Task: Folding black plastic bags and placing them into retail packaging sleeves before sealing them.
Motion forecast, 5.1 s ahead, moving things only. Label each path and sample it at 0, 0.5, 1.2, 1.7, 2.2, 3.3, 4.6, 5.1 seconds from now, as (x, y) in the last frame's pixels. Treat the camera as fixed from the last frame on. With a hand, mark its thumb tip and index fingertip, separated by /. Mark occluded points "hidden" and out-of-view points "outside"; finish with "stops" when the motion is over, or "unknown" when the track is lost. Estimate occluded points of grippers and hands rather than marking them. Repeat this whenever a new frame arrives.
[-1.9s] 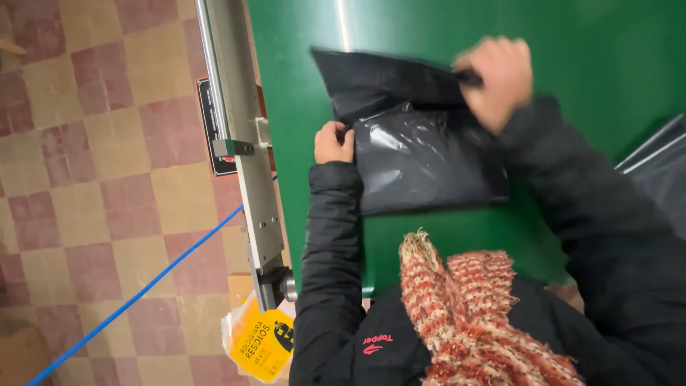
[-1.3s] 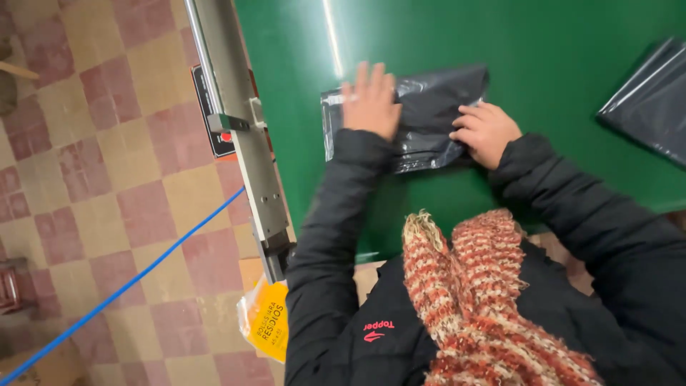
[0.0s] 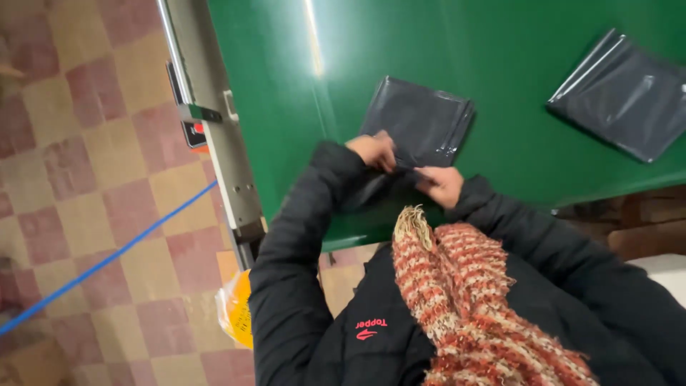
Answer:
bundle of black plastic bags: (413, 139) (420, 195) (425, 151) (454, 129) (479, 168) (421, 208) (366, 157) hidden
yellow printed packaging sleeve: (239, 308) (239, 308) (245, 344) (263, 325) (328, 171) (352, 149) hidden (382, 179)
left hand: (388, 154)/(388, 162) (391, 175)/(376, 169) (280, 306)/(275, 307) (280, 298)/(282, 297) (376, 173)/(369, 170) (402, 166)/(401, 160) (335, 186)/(324, 183) (287, 280)/(271, 289)
right hand: (419, 188)/(411, 173) (456, 195)/(458, 180) (442, 136)/(446, 123) (455, 131)/(454, 126) (499, 162)/(495, 151) (419, 190)/(421, 169) unknown

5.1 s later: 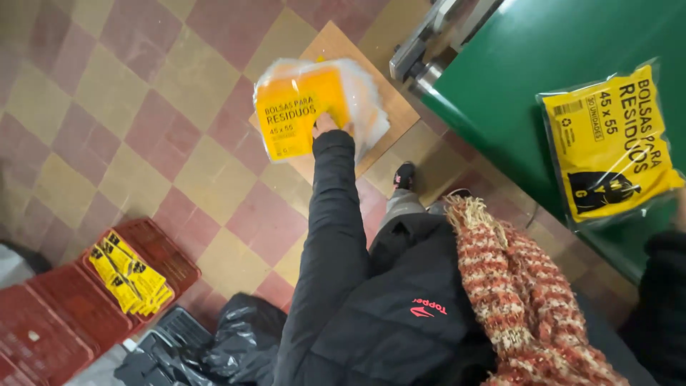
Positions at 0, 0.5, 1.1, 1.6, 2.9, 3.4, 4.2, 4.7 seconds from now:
yellow printed packaging sleeve: (300, 112) (310, 104) outside outside outside outside outside outside
left hand: (347, 119)/(326, 111) (333, 99)/(329, 98) outside outside (659, 180)/(648, 169) (658, 180)/(658, 173) outside (646, 181)/(640, 169)

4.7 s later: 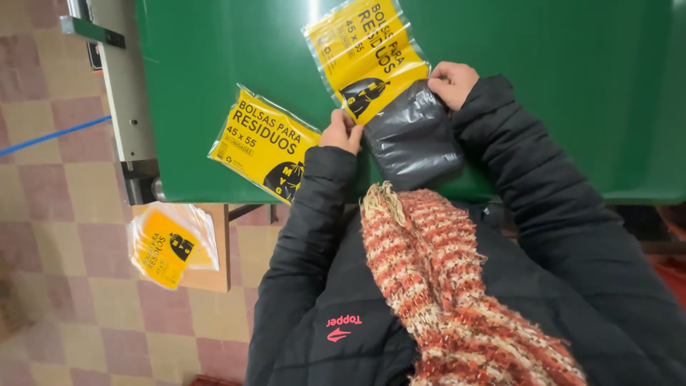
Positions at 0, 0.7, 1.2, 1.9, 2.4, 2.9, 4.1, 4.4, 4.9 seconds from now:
bundle of black plastic bags: (414, 137) (447, 138) hidden hidden hidden hidden hidden hidden hidden
yellow printed packaging sleeve: (267, 146) (267, 146) (267, 146) (269, 148) (271, 150) (442, 266) (543, 172) (548, 166) (527, 163)
yellow printed packaging sleeve: (364, 57) (415, 106) (246, 121) (292, 137) (279, 150) (473, 281) (581, 245) (590, 237) (592, 238)
left hand: (360, 125)/(348, 122) (387, 147)/(380, 143) (241, 191)/(231, 191) (323, 151)/(285, 110) (304, 168)/(271, 119) (429, 252)/(442, 239) (596, 118)/(581, 114) (604, 108)/(585, 105) (586, 94)/(570, 91)
right hand: (431, 81)/(432, 83) (494, 102)/(498, 120) (329, 86)/(332, 96) (361, 133)/(370, 127) (315, 161)/(325, 153) (512, 360)/(522, 366) (647, 262)/(658, 270) (659, 252)/(674, 264) (660, 254)/(680, 266)

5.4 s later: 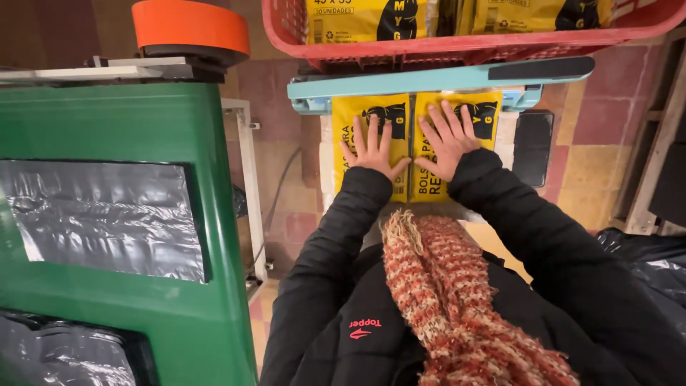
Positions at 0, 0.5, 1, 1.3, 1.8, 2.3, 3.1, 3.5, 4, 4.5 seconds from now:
yellow printed packaging sleeve: (456, 145) (444, 157) (452, 159) (450, 153) (440, 160) (440, 160) (440, 160) (440, 160) (440, 160) (454, 164)
light blue heat sealer: (427, 83) (427, 83) (408, 86) (399, 85) (381, 89) (377, 93) (366, 106) (385, 104) (357, 158) (438, 362)
left hand: (409, 161)/(385, 122) (401, 159)/(386, 118) (462, 174)/(463, 131) (459, 166)/(461, 124) (344, 187)/(307, 174) (340, 194)/(310, 192) (343, 192)/(318, 190) (357, 170)/(330, 163) (359, 166)/(328, 154) (368, 163)/(359, 155)
right hand: (416, 161)/(422, 118) (440, 127)/(446, 107) (455, 82)/(457, 74) (450, 84)/(451, 74) (438, 90)/(444, 78) (436, 91)/(442, 76) (440, 89)/(445, 78) (445, 92)/(454, 80) (446, 110)/(447, 102) (461, 153)/(467, 140)

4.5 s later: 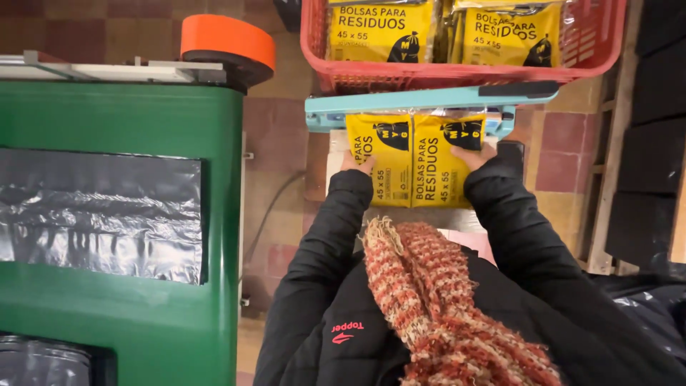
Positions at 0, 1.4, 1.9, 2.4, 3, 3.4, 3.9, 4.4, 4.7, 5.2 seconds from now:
bundle of black plastic bags: (96, 214) (200, 169) (244, 129) (228, 144) (245, 147) (242, 157) (239, 147) (240, 156) (288, 169) (288, 158)
left hand: (373, 157)/(364, 152) (295, 245)/(266, 227) (339, 230)/(306, 214) (237, 218)/(236, 218) (189, 194)/(193, 202) (192, 199)/(192, 203) (251, 155)/(222, 140) (263, 221)/(246, 211) (283, 202)/(285, 196) (214, 222)/(175, 225)
right hand: (453, 148)/(458, 141) (374, 109)/(387, 85) (342, 123)/(357, 99) (295, 89)/(288, 87) (197, 85)/(192, 68) (257, 115)/(236, 114) (228, 173)/(221, 147) (265, 173)/(252, 142) (325, 185)/(317, 176) (304, 148)/(303, 140)

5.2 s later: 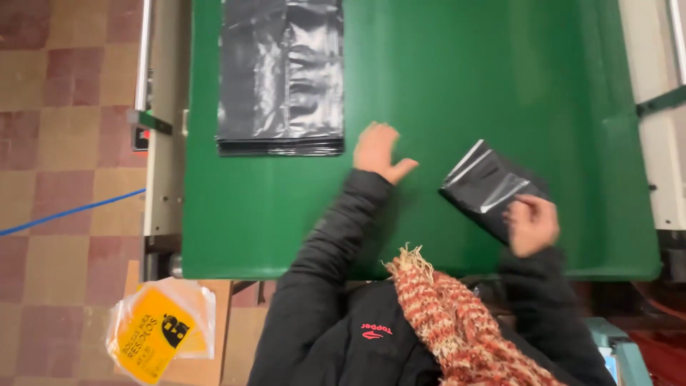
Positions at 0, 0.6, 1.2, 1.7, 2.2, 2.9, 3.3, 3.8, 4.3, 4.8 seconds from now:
bundle of black plastic bags: (282, 70) (290, 49) (325, 124) (335, 127) (318, 129) (313, 144) (312, 160) (322, 156) (366, 177) (367, 183)
left hand: (416, 163)/(396, 132) (297, 150)/(288, 128) (289, 146)/(291, 137) (276, 132)/(277, 131) (277, 135)/(268, 136) (311, 123)/(302, 100) (317, 152)/(309, 124) (283, 202)/(282, 197) (333, 157)/(334, 156) (348, 182)/(337, 172)
right hand: (519, 205)/(523, 200) (348, 117)/(349, 119) (408, 151)/(381, 159) (372, 75)/(387, 45) (348, 79)/(350, 65) (305, 151)/(306, 139) (293, 151)/(310, 119) (291, 215)/(296, 171) (388, 197)/(379, 198) (373, 179)/(374, 152)

